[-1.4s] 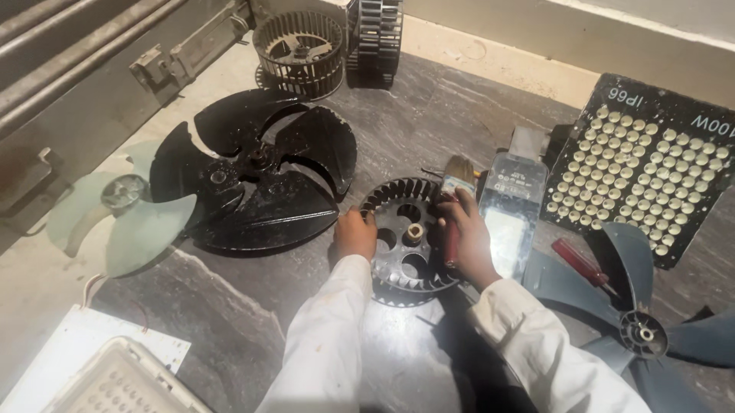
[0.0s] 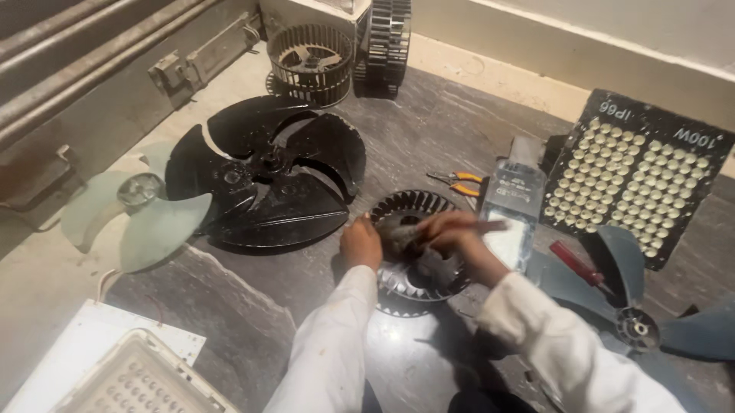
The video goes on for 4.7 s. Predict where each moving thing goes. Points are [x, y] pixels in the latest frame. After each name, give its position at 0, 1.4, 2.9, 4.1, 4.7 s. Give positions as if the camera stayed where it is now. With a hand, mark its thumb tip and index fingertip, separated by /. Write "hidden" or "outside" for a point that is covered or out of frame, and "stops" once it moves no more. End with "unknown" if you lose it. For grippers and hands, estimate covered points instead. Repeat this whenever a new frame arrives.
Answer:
red-handled paintbrush: [434, 232] [422, 229] [420, 211] [431, 207] [414, 227]
black blower wheel with round holes: [417, 249] [419, 240] [409, 233] [404, 238] [410, 234]
left hand: [365, 214]/[368, 221] [368, 208]/[367, 217] [365, 196]/[361, 207] [355, 205]/[353, 211] [367, 206]/[352, 214]
right hand: [437, 241]/[432, 236] [419, 231]/[410, 231] [411, 208]/[407, 209] [429, 203]/[420, 204] [412, 237]/[410, 232]

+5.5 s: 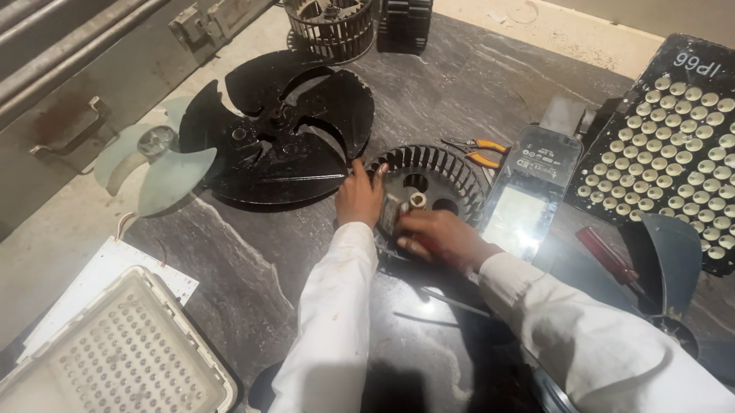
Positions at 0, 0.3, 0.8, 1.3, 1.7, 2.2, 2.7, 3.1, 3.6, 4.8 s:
red-handled paintbrush: [409, 233] [435, 187] [443, 195] [436, 191] [434, 203] [448, 177] [444, 184] [441, 195] [437, 206] [432, 194]
left hand: [384, 166]/[360, 164] [385, 165]/[362, 169] [387, 165]/[362, 166] [381, 165]/[367, 171] [385, 165]/[368, 168] [387, 165]/[369, 172] [380, 162]/[369, 168] [380, 162]/[373, 173] stops
right hand: [404, 239]/[403, 229] [433, 192]/[430, 182] [444, 183]/[442, 178] [427, 186]/[417, 190] [425, 201]/[417, 203] [440, 174]/[433, 172] [440, 183]/[432, 177] [443, 197]/[437, 184] [438, 207]/[430, 198] [425, 191]/[421, 182]

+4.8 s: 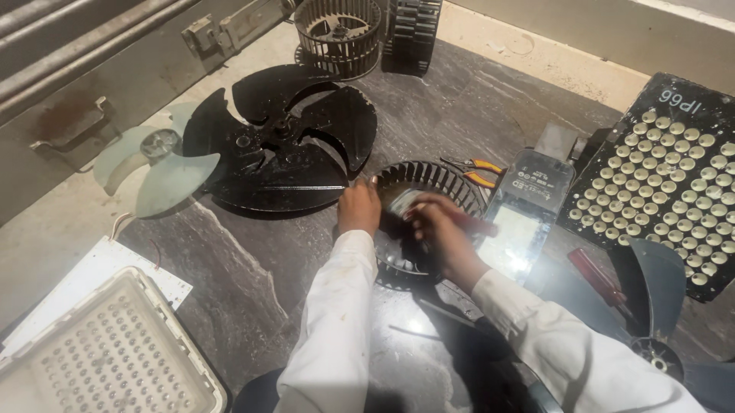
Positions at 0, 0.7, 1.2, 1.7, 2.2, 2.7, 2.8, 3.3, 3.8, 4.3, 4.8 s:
red-handled paintbrush: [428, 211] [415, 214] [410, 226] [411, 218] [425, 215] [436, 191] [435, 190] [430, 179] [442, 157] [428, 167] [443, 143]
black blower wheel with round holes: [419, 221] [413, 224] [405, 232] [409, 225] [415, 233] [432, 237] [435, 234] [436, 239] [436, 237] stops
left hand: [373, 180]/[367, 190] [372, 191]/[359, 189] [361, 209]/[348, 183] [368, 214]/[353, 186] [389, 216]/[372, 174] [390, 227]/[376, 198] [395, 227]/[380, 199] [393, 223]/[386, 196] [392, 225]/[383, 198] [389, 224]/[379, 198] [387, 222]/[376, 197]
right hand: [422, 208]/[418, 199] [409, 223]/[414, 203] [394, 229]/[404, 209] [398, 227]/[410, 202] [424, 225]/[411, 203] [436, 206]/[422, 190] [444, 198]/[421, 184] [438, 176]/[423, 173] [436, 177]/[421, 175] [438, 171]/[423, 163] [440, 164]/[427, 157]

